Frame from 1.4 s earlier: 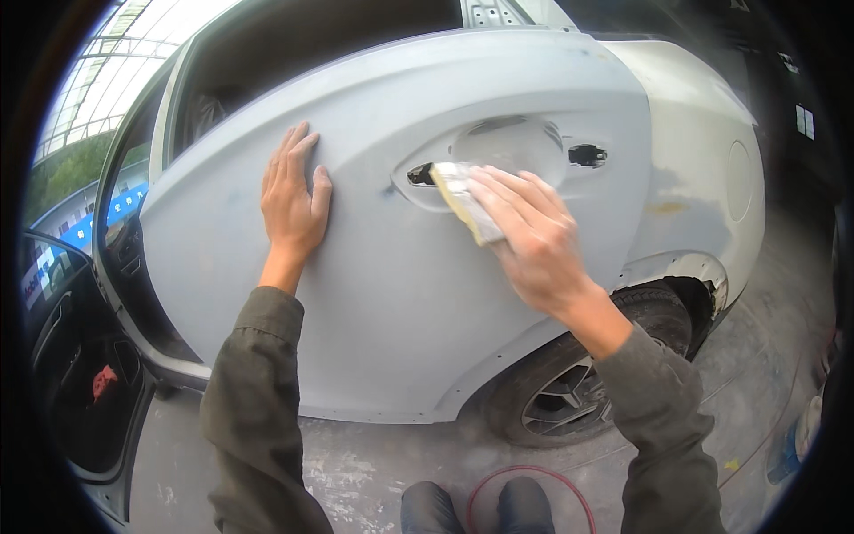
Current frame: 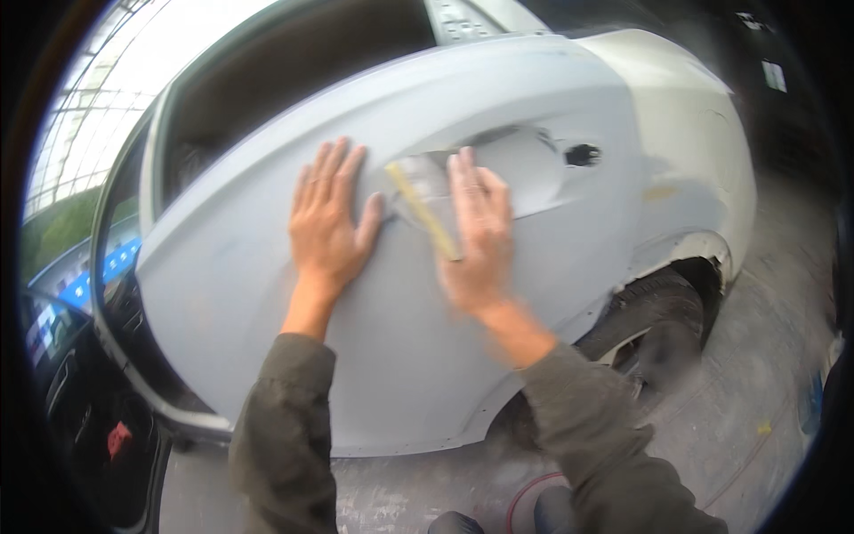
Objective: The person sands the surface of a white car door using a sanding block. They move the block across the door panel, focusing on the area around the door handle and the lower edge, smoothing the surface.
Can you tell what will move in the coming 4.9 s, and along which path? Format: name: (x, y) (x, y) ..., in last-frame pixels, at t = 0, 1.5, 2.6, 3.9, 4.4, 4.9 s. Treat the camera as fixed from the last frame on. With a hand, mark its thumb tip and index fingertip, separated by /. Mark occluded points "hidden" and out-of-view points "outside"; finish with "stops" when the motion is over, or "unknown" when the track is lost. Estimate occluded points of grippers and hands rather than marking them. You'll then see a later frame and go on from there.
yellow and grey sanding sponge: (427, 203) (441, 216) (491, 154) (493, 152) (501, 138) (488, 152)
right hand: (433, 215)/(453, 158) (454, 213)/(432, 179) (486, 141)/(477, 136) (476, 144)/(483, 137) (489, 137)/(491, 129) (483, 148)/(479, 139)

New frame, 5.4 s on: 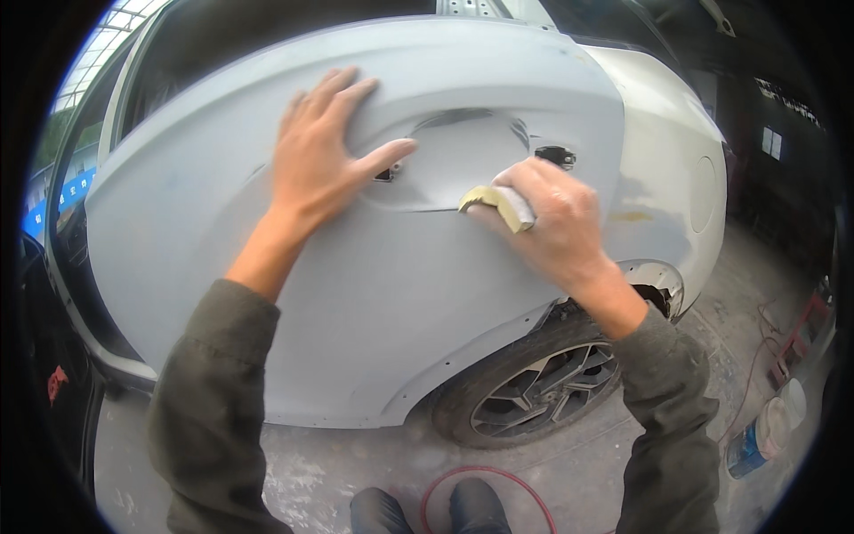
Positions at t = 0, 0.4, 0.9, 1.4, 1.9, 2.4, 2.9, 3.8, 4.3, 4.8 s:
yellow and grey sanding sponge: (499, 206) (495, 215) (487, 222) (481, 223) (515, 197) (524, 137) (536, 138) (548, 158) (526, 136) (542, 159)
left hand: (392, 140)/(365, 80) (415, 129)/(418, 63) (405, 123)/(415, 60) (499, 127)/(505, 71) (480, 119)/(496, 81) (443, 118)/(453, 72) (447, 114)/(453, 68) (445, 109)/(449, 65) (441, 109)/(450, 66) (437, 117)/(438, 73)
right hand: (476, 204)/(504, 187) (471, 224)/(499, 207) (464, 223)/(493, 206) (463, 222)/(490, 204) (500, 196)/(528, 181) (518, 127)/(529, 124) (526, 128)/(544, 127) (524, 136)/(543, 136) (509, 118)/(534, 117) (520, 132)/(542, 131)

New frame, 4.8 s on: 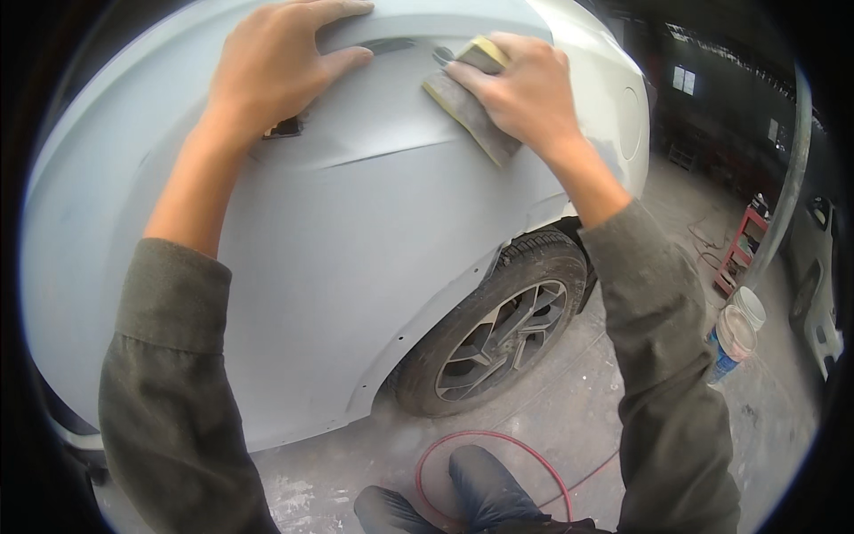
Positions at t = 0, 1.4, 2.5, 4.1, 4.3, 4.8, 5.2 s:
yellow and grey sanding sponge: (474, 96) (456, 76) (542, 217) (456, 203) (513, 88) (456, 56) (449, 53)
left hand: (354, 59)/(353, 13) (368, 59)/(366, 11) (400, 51)/(414, 9) (445, 264)/(425, 226) (283, 150)/(276, 97) (260, 126)/(257, 56) (260, 128)/(259, 58)
right hand: (448, 69)/(471, 67) (444, 49)/(474, 52) (540, 180)/(534, 181) (456, 218)/(432, 178) (508, 103)/(498, 80) (452, 50)/(464, 33) (436, 48)/(458, 35)

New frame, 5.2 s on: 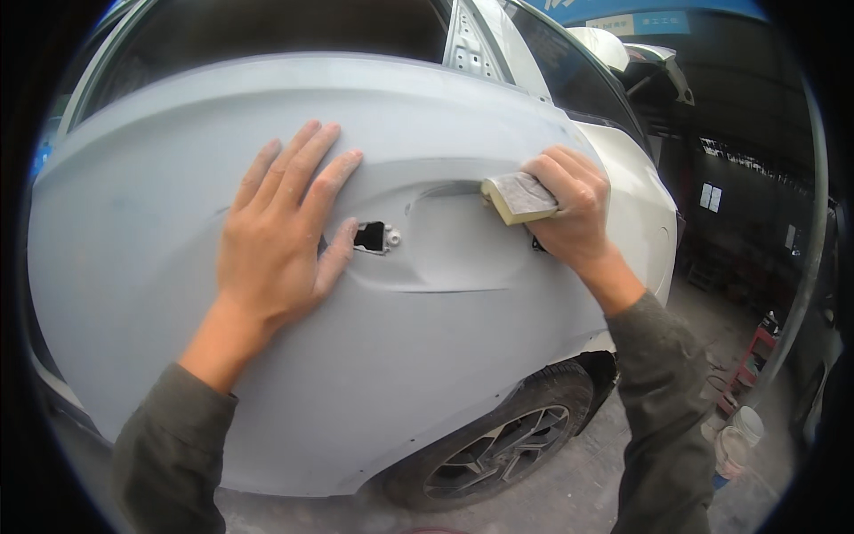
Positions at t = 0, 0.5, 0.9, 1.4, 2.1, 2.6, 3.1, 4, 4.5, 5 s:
yellow and grey sanding sponge: (519, 198) (539, 194) (536, 193) (531, 189) (533, 207) (512, 203) (509, 202) (592, 182) (630, 236) (594, 269)
left hand: (337, 223)/(355, 156) (330, 217)/(347, 156) (329, 214)/(349, 153) (326, 213)/(346, 154) (320, 217)/(341, 153) (317, 220)/(340, 156) (318, 219)/(337, 161) (330, 214)/(333, 150) (481, 185)/(485, 139) (395, 193)/(403, 140)
right hand: (508, 189)/(530, 183) (515, 203)/(540, 189) (523, 198)/(540, 185) (512, 198)/(543, 186) (531, 202)/(536, 188) (515, 184)/(521, 179) (512, 192)/(523, 183) (582, 175)/(597, 166) (624, 248)/(627, 223) (603, 260)/(585, 251)

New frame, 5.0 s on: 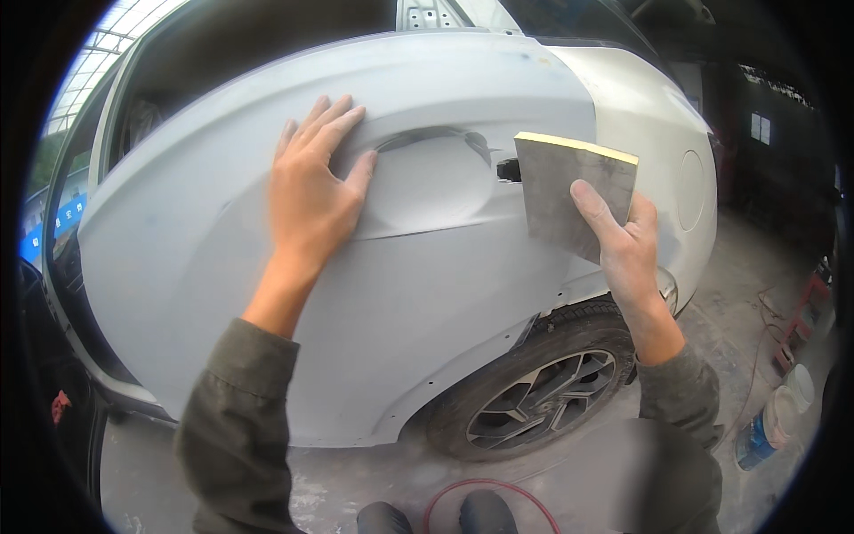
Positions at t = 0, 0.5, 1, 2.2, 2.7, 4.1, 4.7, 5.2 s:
yellow and grey sanding sponge: (574, 192) (492, 198) (363, 208) (427, 163) (397, 188) (403, 152) (437, 147) (436, 152)
left hand: (365, 155)/(359, 109) (367, 156)/(352, 108) (287, 210)/(274, 154) (297, 210)/(275, 149) (284, 210)/(272, 155) (274, 219)/(266, 161) (275, 217)/(268, 160) (282, 213)/(274, 159)
right hand: (576, 181)/(565, 175) (483, 206)/(478, 175) (355, 239)/(377, 168) (448, 189)/(428, 135) (396, 210)/(380, 154) (391, 144)/(388, 134) (410, 162)/(435, 125) (412, 140)/(438, 142)

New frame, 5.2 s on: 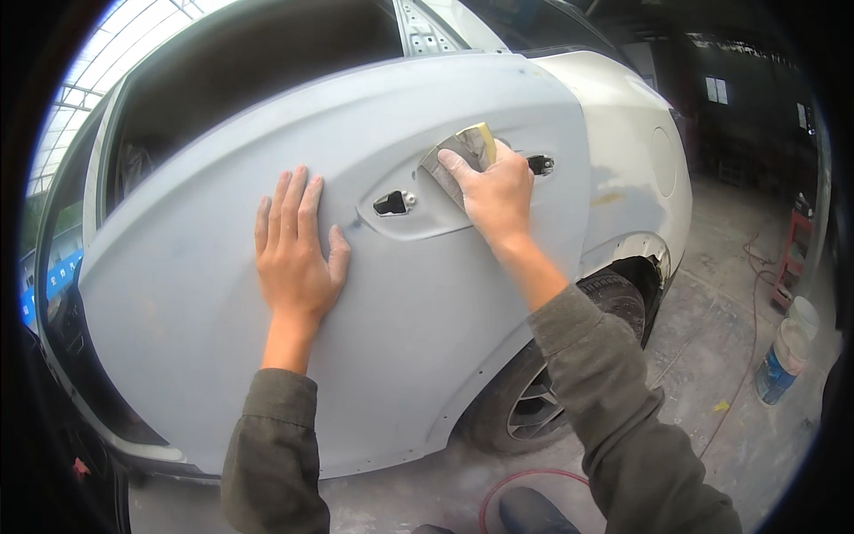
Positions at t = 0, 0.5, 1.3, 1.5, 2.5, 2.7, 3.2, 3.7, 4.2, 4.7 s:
yellow and grey sanding sponge: (460, 160) (445, 163) (440, 167) (440, 166) (502, 169) (452, 191) (430, 186) (460, 169) (474, 185) (443, 185)
left hand: (324, 230)/(316, 178) (323, 233)/(313, 181) (315, 231)/(309, 178) (318, 232)/(310, 181) (407, 166)/(374, 114) (360, 195)/(340, 139) (329, 219)/(303, 164) (323, 221)/(300, 165) unknown
right hand: (440, 152)/(458, 152) (427, 153)/(437, 154) (421, 152)/(433, 155) (419, 162)/(427, 157) (504, 189)/(517, 139) (467, 210)/(451, 164) (412, 219)/(422, 169) (436, 197)/(441, 156) (469, 210)/(460, 181) (440, 209)/(416, 182)

